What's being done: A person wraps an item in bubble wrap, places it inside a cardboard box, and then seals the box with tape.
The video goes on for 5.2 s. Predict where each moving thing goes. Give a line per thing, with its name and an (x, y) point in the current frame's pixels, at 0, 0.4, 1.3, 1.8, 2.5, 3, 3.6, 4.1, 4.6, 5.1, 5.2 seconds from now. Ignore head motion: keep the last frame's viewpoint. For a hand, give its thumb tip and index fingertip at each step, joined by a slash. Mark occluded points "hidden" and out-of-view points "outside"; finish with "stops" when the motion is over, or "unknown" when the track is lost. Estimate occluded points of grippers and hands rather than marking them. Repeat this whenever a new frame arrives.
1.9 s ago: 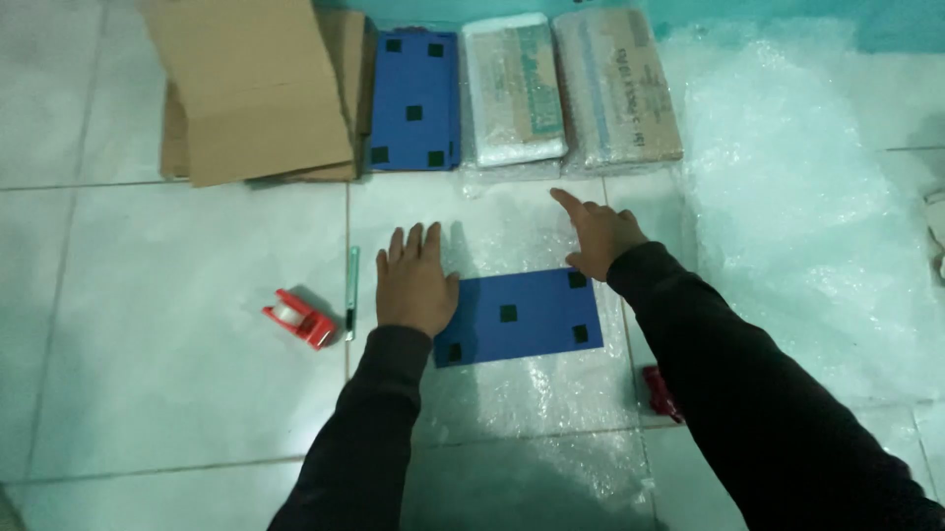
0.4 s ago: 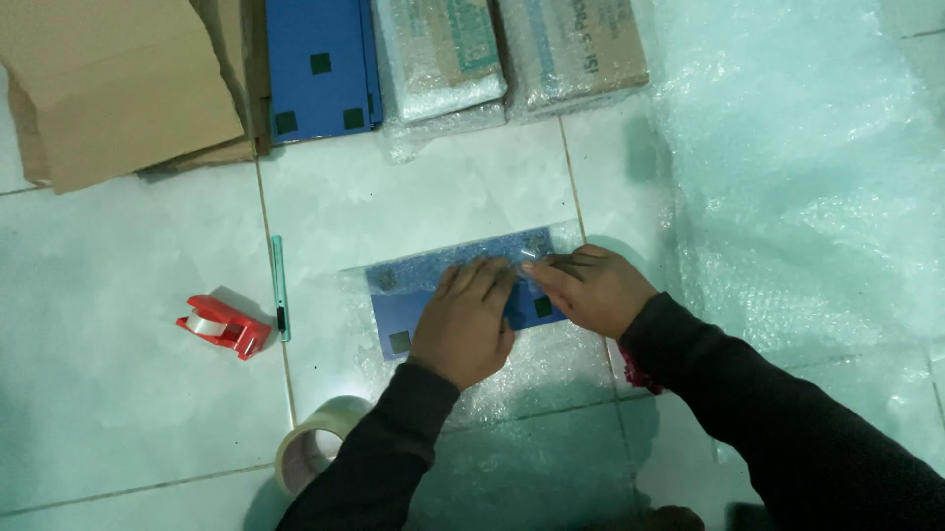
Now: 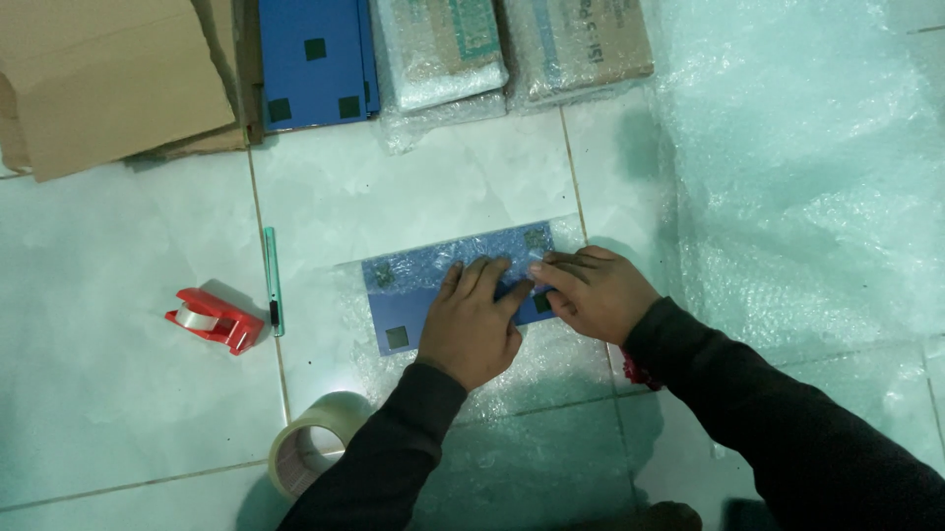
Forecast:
small bubble wrap sheet: (484, 344) (484, 343) (489, 342) (470, 359) (465, 354) (467, 356) (462, 355) (462, 358) (467, 358) (476, 366) (476, 365)
left hand: (511, 325)/(527, 285) (511, 324)/(525, 300) (484, 318)/(508, 294) (394, 358)/(390, 298) (399, 349)/(391, 307) (396, 348)/(391, 304) (390, 350)/(386, 309) (394, 348)/(388, 307) (399, 350)/(390, 313) (386, 303)/(371, 259) (382, 298)/(369, 256)
right hand: (551, 291)/(530, 265) (547, 294)/(515, 281) (533, 280)/(506, 231) (473, 269)/(471, 249) (400, 288)/(428, 260) (412, 288)/(440, 252) (419, 292)/(433, 267) (395, 292)/(457, 253) (435, 292)/(440, 253) (489, 304)/(474, 228) (490, 306)/(474, 230)

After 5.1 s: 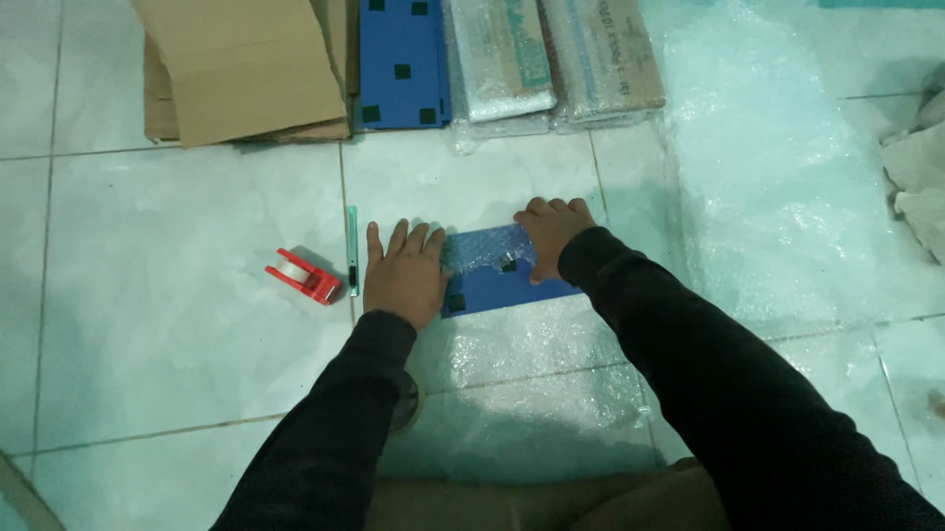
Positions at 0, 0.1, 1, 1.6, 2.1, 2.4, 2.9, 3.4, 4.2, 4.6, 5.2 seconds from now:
blue-backed rectangular mirror panel: (509, 268) (509, 269) (521, 302) (533, 336) (523, 335) (525, 334) (519, 339) (520, 301) (538, 344) (532, 350) (528, 313)
small bubble wrap sheet: (520, 332) (519, 332) (535, 364) (542, 379) (532, 368) (534, 362) (528, 368) (526, 328) (540, 349) (535, 353) (530, 317)
left hand: (450, 271)/(438, 235) (446, 267)/(435, 233) (452, 299)/(452, 294) (463, 359)/(466, 361) (461, 370)/(463, 365) (465, 382)/(463, 373) (464, 324)/(466, 299) (462, 301)/(470, 283) (488, 370)/(500, 362) (485, 381)/(491, 382) (467, 321)/(473, 312)
right hand: (530, 282)/(518, 220) (531, 283)/(518, 221) (562, 317)/(555, 269) (580, 343)/(563, 341) (565, 375)/(547, 331) (557, 372)/(546, 329) (558, 359)/(552, 287) (569, 291)/(562, 267) (581, 375)/(573, 339) (565, 365)/(559, 342) (576, 310)/(568, 299)

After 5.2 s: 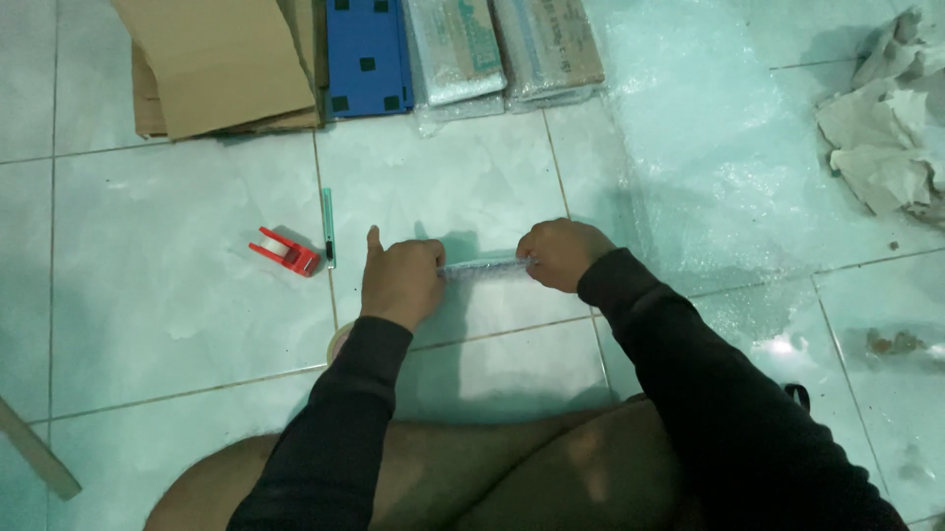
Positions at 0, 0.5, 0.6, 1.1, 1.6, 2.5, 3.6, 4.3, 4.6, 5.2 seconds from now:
red tape dispenser: (285, 252) (285, 252) (285, 252) (285, 252) (285, 252) (326, 208) (477, 261) (464, 255) (465, 259) (451, 259)
roll of clear packing tape: (344, 344) (344, 344) (344, 344) (370, 351) (371, 345) (361, 353) stops
left hand: (431, 278)/(437, 271) (427, 284)/(431, 284) (431, 296)/(437, 286) (370, 318)/(356, 315) (342, 316)/(339, 321) (301, 231)/(285, 187) (493, 299)/(457, 227) (489, 294)/(437, 219) (489, 301)/(435, 226) (481, 280)/(420, 229)
right hand: (533, 266)/(527, 258) (517, 280)/(513, 269) (515, 291)/(509, 272) (438, 330)/(442, 313) (392, 323)/(404, 317) (341, 251)/(360, 214) (497, 277)/(488, 290) (493, 288)/(486, 307) (490, 298)/(490, 310) (475, 296)/(481, 300)

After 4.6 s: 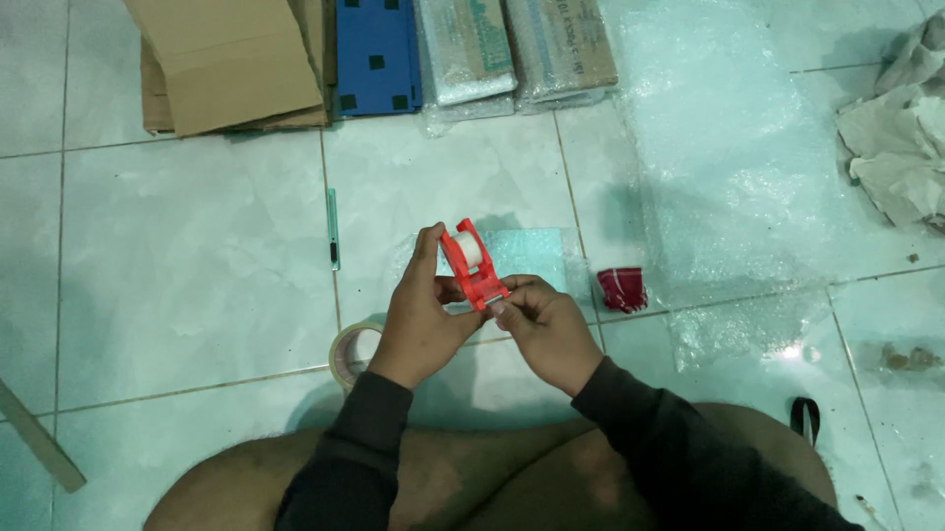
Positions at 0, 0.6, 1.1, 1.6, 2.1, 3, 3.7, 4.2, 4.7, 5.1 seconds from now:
red tape dispenser: (471, 265) (456, 264) (353, 263) (338, 300) stops
left hand: (495, 310)/(441, 231) (487, 287)/(426, 234) (395, 280)/(323, 249) (472, 313)/(414, 264) (578, 318)/(548, 267) (585, 319)/(551, 269) (585, 318)/(559, 270) stops
right hand: (496, 305)/(495, 317) (481, 303)/(486, 306) (605, 225)/(594, 220) (592, 217)/(579, 215) (577, 219)/(569, 226) (558, 239)/(554, 239) (555, 247)/(553, 233) (552, 256)/(554, 237) (547, 258)/(567, 205) (545, 248)/(563, 200)

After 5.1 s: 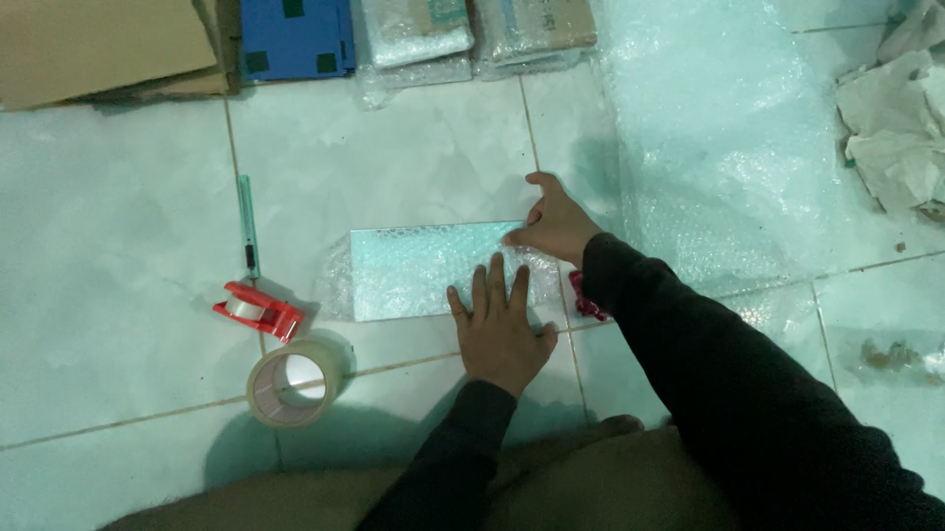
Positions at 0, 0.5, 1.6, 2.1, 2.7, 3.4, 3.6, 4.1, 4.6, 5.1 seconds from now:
red tape dispenser: (260, 311) (249, 298) (440, 284) (415, 274) (397, 275) (390, 264) (284, 250) (235, 303) (233, 322) (233, 322)
left hand: (550, 326)/(521, 270) (335, 299)/(308, 270) (424, 322)/(400, 246) (400, 288)/(372, 220) (374, 286)/(343, 219) (401, 273)/(334, 216) (251, 231)/(226, 216) (201, 295)/(146, 307) (412, 367)/(374, 317) (414, 337)/(384, 286)
right hand: (507, 242)/(528, 183) (393, 277)/(400, 250) (446, 343)/(458, 327) (449, 317)/(444, 335) (438, 327)/(442, 345) (434, 298)/(440, 298) (476, 273)/(476, 268) (591, 266)/(579, 241) (501, 241)/(495, 220) (420, 245)/(427, 243)

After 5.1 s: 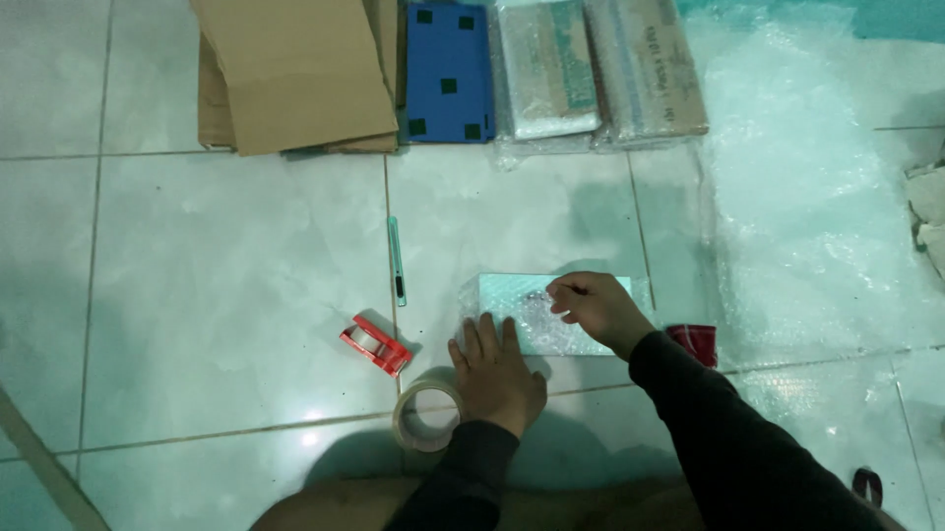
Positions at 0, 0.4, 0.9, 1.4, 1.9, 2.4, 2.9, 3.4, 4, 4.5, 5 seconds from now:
left hand: (534, 372)/(504, 324) (530, 372)/(506, 325) (527, 376)/(497, 323) (504, 371)/(491, 317) (497, 370)/(496, 318) (499, 374)/(510, 322) (503, 371)/(512, 323) (502, 368)/(512, 327) (501, 371)/(514, 322) (505, 369)/(515, 322) (496, 350)/(489, 309)
right hand: (551, 292)/(549, 289) (528, 284)/(523, 284) (538, 277)/(533, 272) (511, 299)/(512, 269) (513, 301)/(511, 268) (515, 304)/(513, 267) (513, 305)/(509, 271) (510, 310)/(510, 275) (510, 295)/(516, 255) (497, 307)/(515, 256) (539, 352)/(542, 270)

